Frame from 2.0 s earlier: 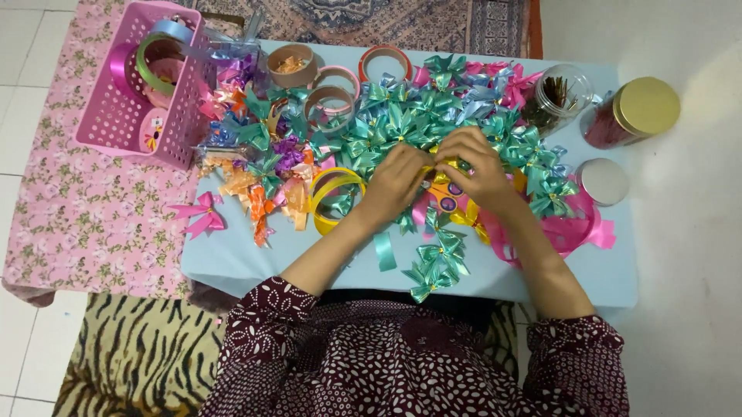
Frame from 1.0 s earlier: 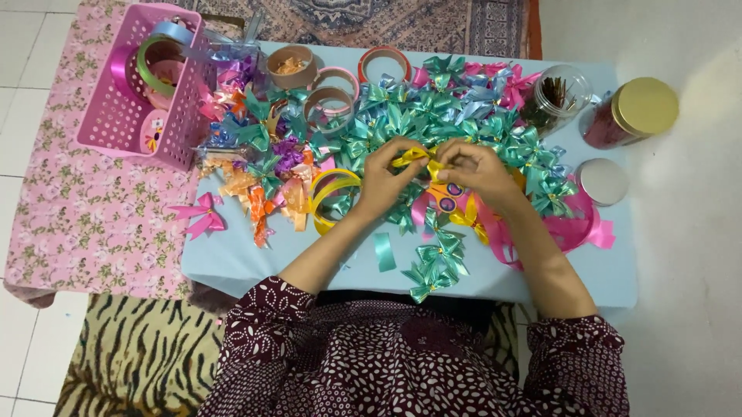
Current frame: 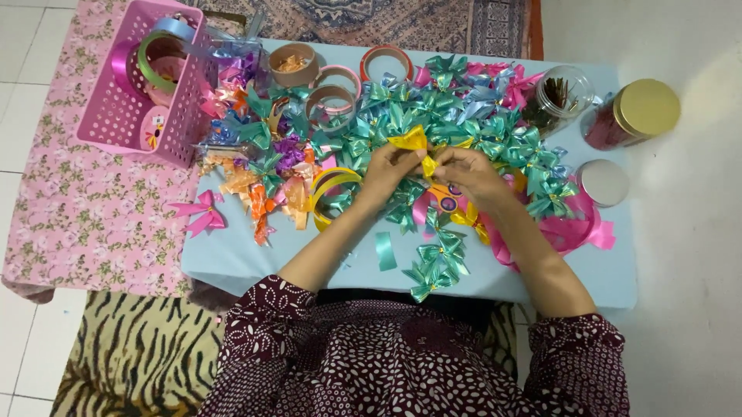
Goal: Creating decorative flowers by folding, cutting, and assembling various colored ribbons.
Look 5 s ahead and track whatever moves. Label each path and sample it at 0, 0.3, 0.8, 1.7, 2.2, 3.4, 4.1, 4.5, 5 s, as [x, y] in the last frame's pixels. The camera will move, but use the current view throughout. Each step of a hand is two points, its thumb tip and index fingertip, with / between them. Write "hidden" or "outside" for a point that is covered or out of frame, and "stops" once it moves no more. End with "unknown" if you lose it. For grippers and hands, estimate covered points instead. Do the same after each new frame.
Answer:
yellow ribbon bow: [420, 149] [420, 161] [421, 155] [435, 134] [426, 136] [427, 141] [433, 154] [425, 151] [421, 152]
left hand: [423, 151]/[424, 145] [421, 161]/[425, 156] [422, 156]/[427, 148] [426, 157]/[426, 156] [424, 156]/[426, 155] [416, 155]/[427, 144] [427, 169]/[431, 160] [423, 162]/[423, 154] [425, 157]/[422, 156]
right hand: [437, 173]/[439, 168] [437, 179]/[437, 179] [434, 181]/[436, 176] [434, 164]/[437, 160] [436, 163]/[438, 158] [455, 149]/[449, 149] [452, 157]/[449, 163] [443, 167]/[449, 165] [435, 170]/[437, 163]

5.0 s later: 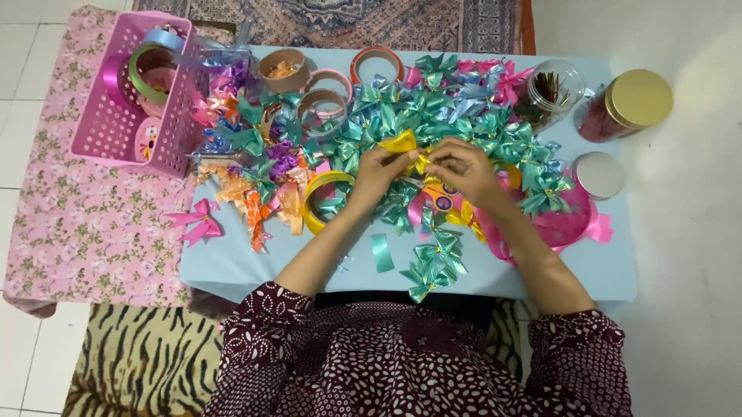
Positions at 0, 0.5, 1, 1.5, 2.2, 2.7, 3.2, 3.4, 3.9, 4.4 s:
yellow ribbon bow: [412, 151] [411, 155] [413, 146] [421, 134] [426, 135] [420, 133] [411, 145] [412, 147] [414, 151] [418, 156]
right hand: [427, 168]/[428, 160] [430, 177]/[434, 173] [432, 165]/[434, 161] [432, 157]/[432, 154] [425, 159]/[426, 153] [425, 156]/[426, 158] [424, 168]/[428, 167] [432, 163]/[434, 162] [428, 167]/[433, 177] [433, 167]/[444, 175]

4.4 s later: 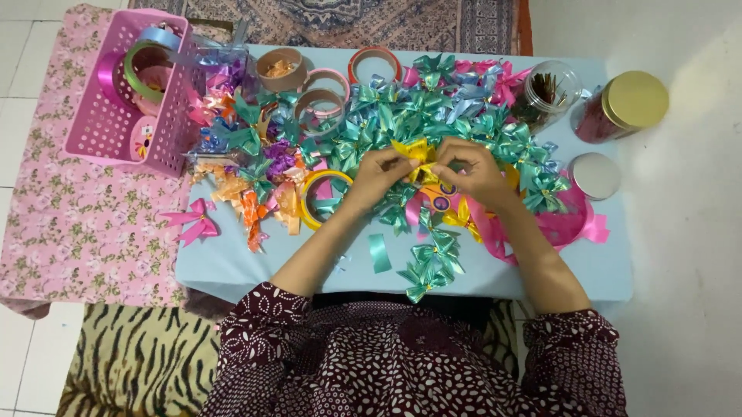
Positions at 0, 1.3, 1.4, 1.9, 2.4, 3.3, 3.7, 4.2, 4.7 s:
left hand: [416, 164]/[415, 167] [412, 159]/[415, 168] [414, 161]/[416, 164] [403, 150]/[417, 150] [417, 167]/[421, 158] [423, 169]/[416, 166] [432, 174]/[424, 154] [418, 163]/[415, 157] [420, 170]/[420, 144]
right hand: [432, 167]/[443, 176] [436, 148]/[431, 146] [435, 154]/[430, 154] [432, 163]/[433, 162] [432, 168]/[437, 153] [437, 162]/[430, 158] [439, 155]/[436, 155] [436, 148]/[437, 130] [427, 176]/[430, 133]

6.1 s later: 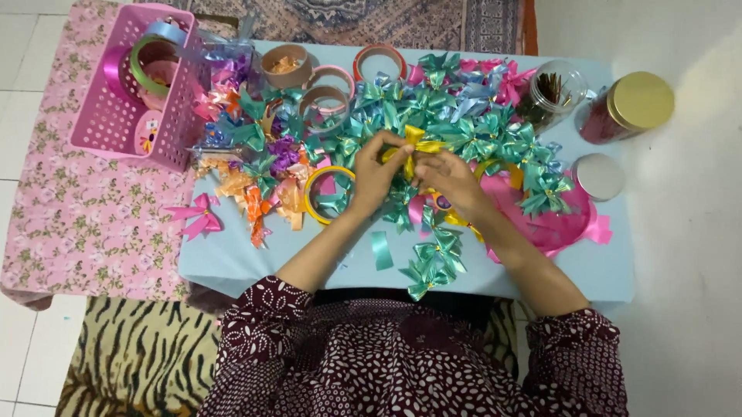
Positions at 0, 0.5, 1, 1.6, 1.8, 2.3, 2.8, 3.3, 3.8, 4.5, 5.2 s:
yellow ribbon bow: [413, 148] [424, 149] [417, 150] [425, 161] [419, 156] [426, 156] [426, 166] [427, 173] [433, 165] [429, 172] [426, 174]
left hand: [412, 147]/[407, 145] [424, 158]/[416, 151] [415, 151]/[408, 151] [421, 160]/[412, 161] [412, 153]/[406, 157] [419, 158]/[412, 158] [428, 170]/[418, 171] [434, 181]/[427, 180] [425, 165]/[428, 157] [420, 165]/[420, 161] [419, 166]/[420, 164]
right hand: [416, 169]/[424, 166] [424, 169]/[429, 159] [428, 163]/[432, 158] [435, 154]/[441, 161] [430, 159]/[439, 176] [437, 149]/[439, 142] [417, 171]/[426, 171] [425, 178]/[435, 181] [434, 165]/[435, 168] [434, 167]/[441, 152] [439, 162]/[435, 158]

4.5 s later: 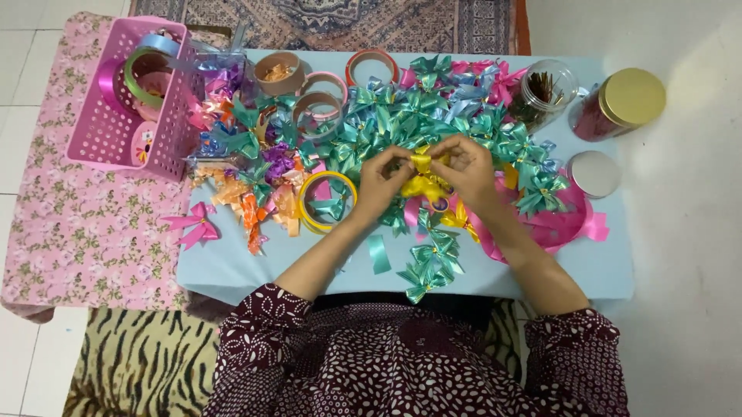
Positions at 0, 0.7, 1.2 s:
left hand: [414, 165]/[414, 161] [413, 166]/[415, 164] [424, 182]/[420, 176]
right hand: [429, 166]/[435, 151] [434, 161]/[429, 157] [430, 165]/[423, 162]

